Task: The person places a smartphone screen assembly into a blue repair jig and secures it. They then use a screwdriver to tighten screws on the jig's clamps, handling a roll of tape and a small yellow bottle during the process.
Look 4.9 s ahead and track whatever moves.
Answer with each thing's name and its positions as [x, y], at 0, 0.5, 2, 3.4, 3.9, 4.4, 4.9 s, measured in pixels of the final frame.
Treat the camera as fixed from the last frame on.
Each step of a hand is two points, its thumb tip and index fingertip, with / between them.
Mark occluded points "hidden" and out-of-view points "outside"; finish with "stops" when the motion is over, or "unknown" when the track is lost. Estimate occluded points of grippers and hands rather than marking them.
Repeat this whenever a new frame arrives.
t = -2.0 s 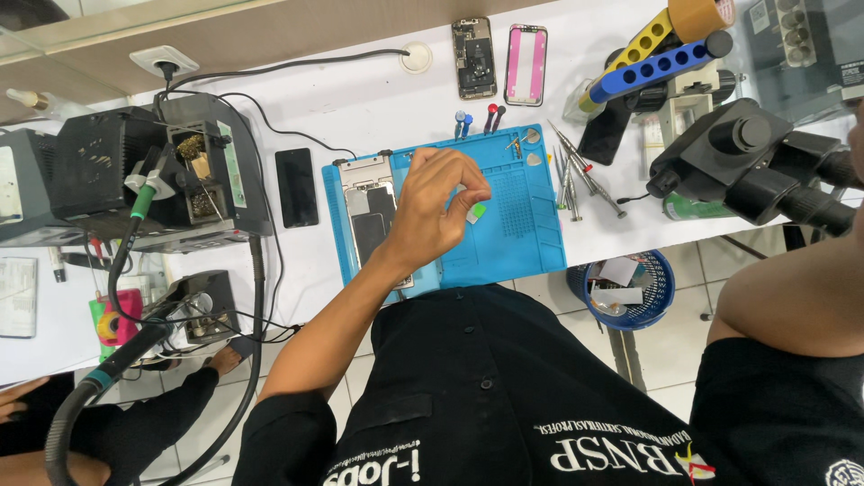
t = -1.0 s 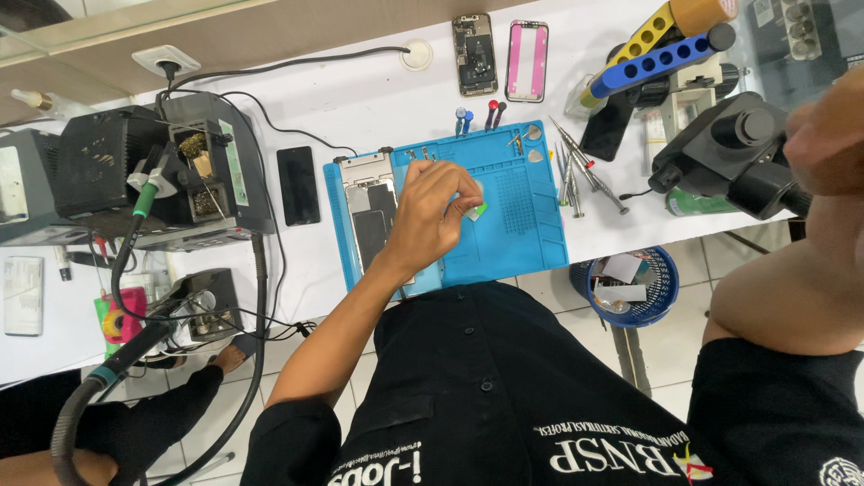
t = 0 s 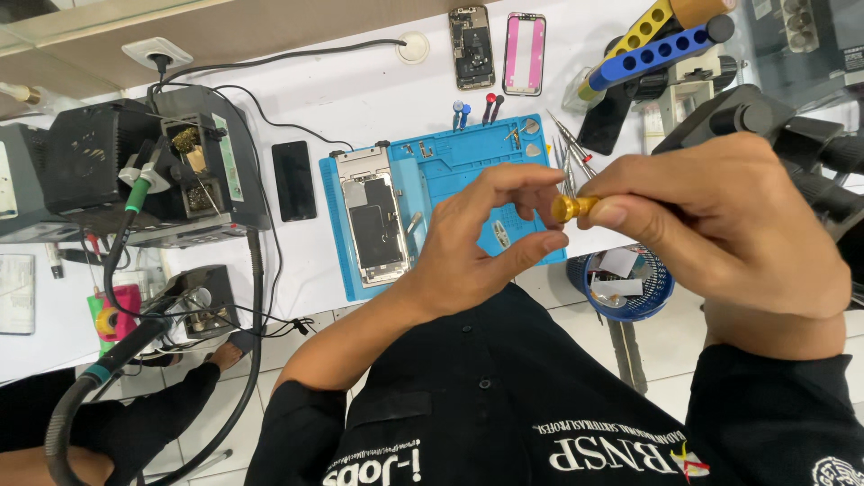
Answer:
gold metal tool handle: [572, 208] [712, 193] hidden [703, 306] [722, 281] [729, 279] [711, 272]
small clear wire spool: [501, 234] hidden [554, 263] [608, 164] [614, 186] [658, 169] [627, 167]
screen glass with pink film: [524, 54] [524, 54] [524, 54] [524, 54] [522, 46] [538, 47] [544, 16]
thin black screen bezel frame: [524, 54] [524, 54] [530, 49] [474, 48] [460, 53] stops
left hand: [561, 247]/[558, 190] [526, 225]/[529, 225] [546, 101]/[518, 61] [460, 99]/[455, 49] [550, 76]/[515, 81] [548, 95]/[520, 37] [530, 21]/[527, 32]
right hand: [602, 213]/[576, 222] [746, 203]/[682, 212] [699, 430]/[667, 406] [721, 296]/[683, 310] [755, 274]/[703, 292] [760, 270]/[710, 288] [732, 268]/[694, 281]

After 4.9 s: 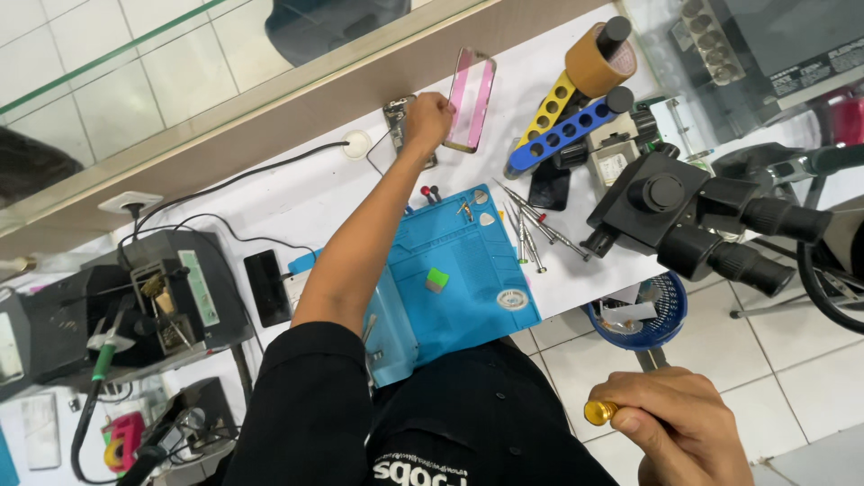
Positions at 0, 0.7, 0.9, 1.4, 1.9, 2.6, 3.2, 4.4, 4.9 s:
gold metal tool handle: [601, 412] [589, 408] [596, 411] [595, 394] [593, 392] [591, 386] [595, 384] [592, 378] [589, 374]
small clear wire spool: [512, 300] [476, 338] [495, 312] [455, 358] [469, 328] [455, 352] [486, 311] [489, 308] [480, 336]
screen glass with pink film: [470, 100] [403, 154] [402, 172] [382, 203] [387, 197] [389, 226] [396, 224] [417, 203] [402, 181]
left hand: [455, 110]/[455, 120] [465, 169]/[453, 179] [467, 187]/[456, 197] [457, 208]/[454, 218] [454, 212]/[451, 215] [466, 246]/[456, 258] [466, 230]/[456, 257] [470, 221]/[473, 235] [448, 210]/[446, 221]
right hand: [615, 414]/[591, 418] [605, 416]/[581, 409] [612, 417]/[589, 415] [607, 402]/[589, 399] [605, 398]/[585, 399] [603, 396]/[587, 399] [607, 394]/[588, 395] [606, 385]/[586, 392] [605, 384]/[583, 387]

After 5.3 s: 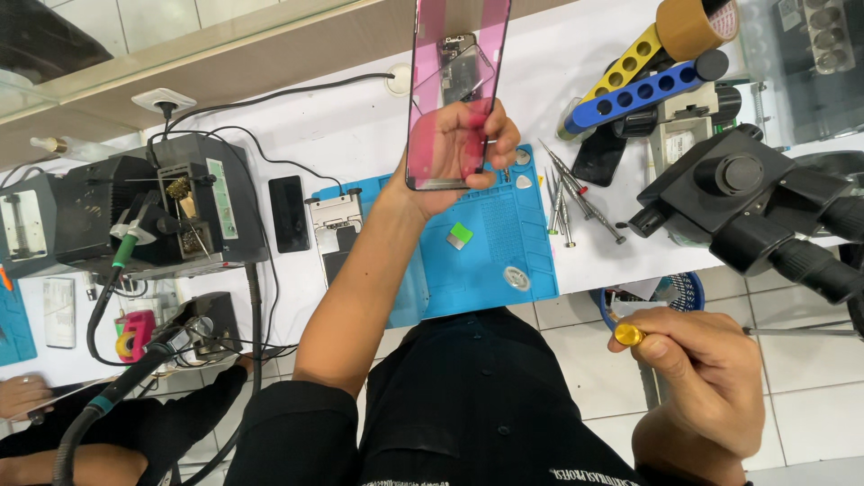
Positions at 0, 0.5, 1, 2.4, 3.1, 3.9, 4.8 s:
gold metal tool handle: [628, 335] [627, 329] [589, 344] hidden [419, 178] [431, 175] [423, 178]
small clear wire spool: [517, 278] [562, 243] [499, 276] [279, 302] [234, 299] [235, 285] [250, 295]
screen glass with pink film: [456, 88] [464, 66] [446, 94] [454, 116] stops
left hand: [491, 118]/[489, 140] [441, 68]/[449, 75] [433, 103]/[432, 96] [279, 291]/[302, 292] [227, 293]/[244, 289] [225, 290]/[240, 282] [243, 298]/[253, 292]
right hand: [650, 345]/[620, 346] [648, 339]/[621, 337] [603, 351]/[581, 352] [675, 167]/[675, 175] [423, 178]/[425, 199] [430, 181]/[431, 194] [425, 186]/[420, 199]

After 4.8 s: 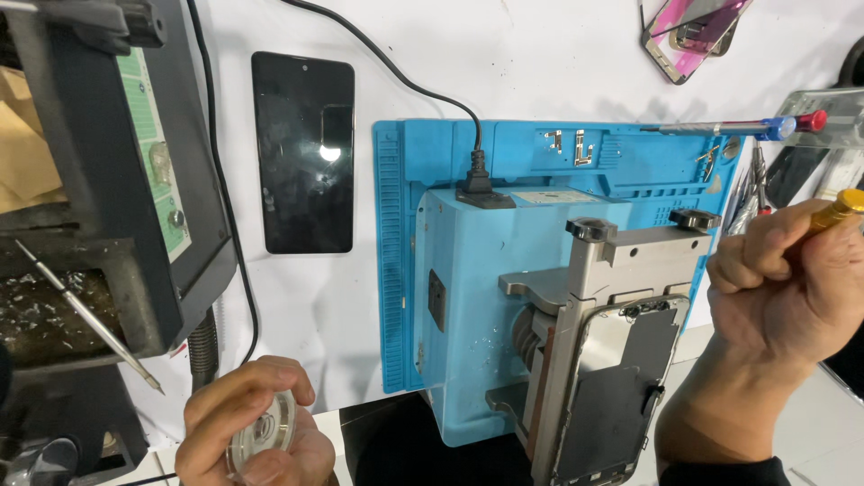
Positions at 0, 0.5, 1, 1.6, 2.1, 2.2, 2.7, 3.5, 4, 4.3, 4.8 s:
gold metal tool handle: [840, 209] [825, 210] [822, 221] [815, 219] [813, 222] [813, 221] [805, 217] [799, 216] [792, 220] [786, 226] [783, 235]
small clear wire spool: [263, 431] [264, 427] [253, 435] [250, 435] [251, 436] [253, 435] [260, 429] [281, 449] [287, 460] [291, 464] [307, 470]
left hand: [258, 462]/[256, 407] [260, 451]/[257, 401] [244, 463]/[248, 404] [265, 458]/[250, 404] [264, 471]/[246, 410] [267, 472]/[248, 414] [282, 434]/[262, 396] [307, 468]/[274, 421] [277, 448]/[305, 426] [275, 443]/[302, 440] [289, 449]/[311, 453]
right hand: [836, 229]/[781, 247] [825, 227]/[771, 249] [824, 242]/[775, 258] [814, 239]/[770, 258] [803, 237]/[770, 261] [800, 239]/[769, 257] [795, 231]/[760, 255] [789, 237]/[757, 253] [788, 239]/[750, 256] [779, 241]/[750, 256] [782, 252]/[747, 265]

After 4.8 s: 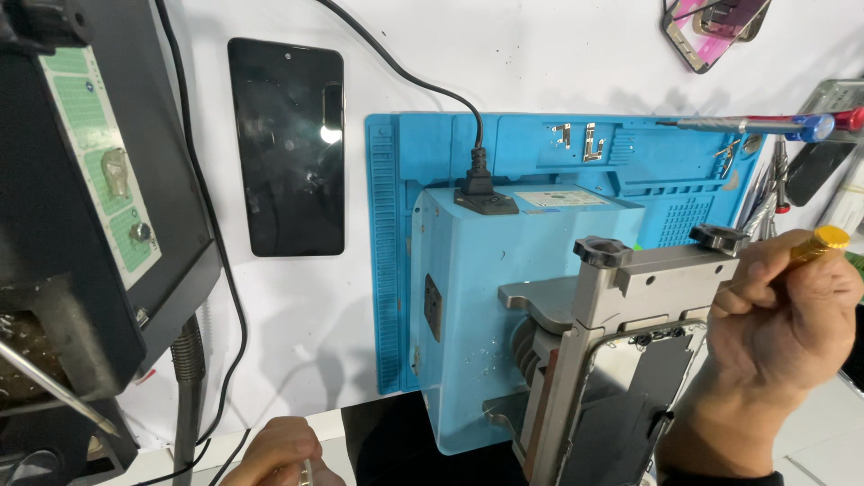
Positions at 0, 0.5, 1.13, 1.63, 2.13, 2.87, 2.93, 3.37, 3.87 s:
gold metal tool handle: [819, 244] [819, 246] [831, 228] [815, 223] [808, 225] [801, 230] [800, 232] [820, 223] [840, 228]
small clear wire spool: [306, 474] [317, 477] hidden hidden hidden hidden hidden [377, 479] [297, 454]
left hand: [288, 452]/[311, 456] [298, 482]/[321, 464] [383, 472]/[377, 466] unknown
right hand: [817, 264]/[776, 275] [820, 263]/[781, 269] [818, 254]/[788, 262] [820, 250]/[767, 268] [811, 246]/[767, 265] [816, 250]/[763, 268] [814, 248]/[762, 268] [828, 247]/[771, 263] [845, 253]/[782, 269]

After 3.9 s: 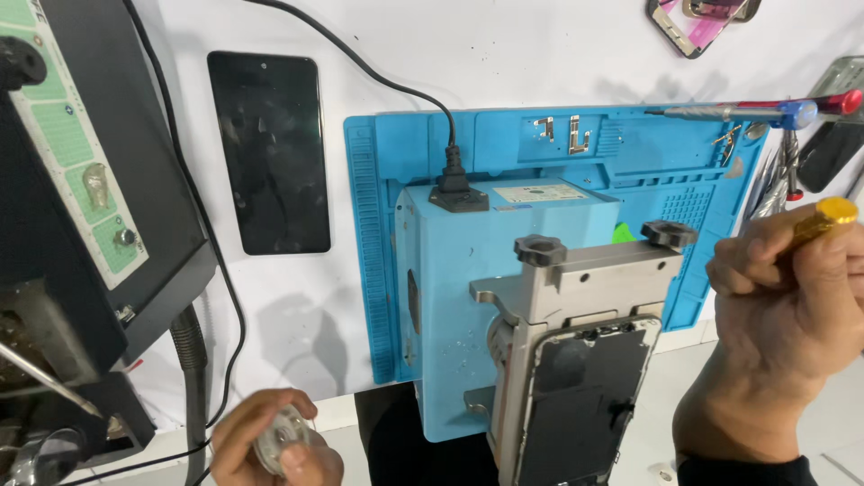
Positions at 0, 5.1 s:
small clear wire spool: [282, 440] [338, 249]
left hand: [293, 444]/[276, 420] [348, 246]/[300, 177]

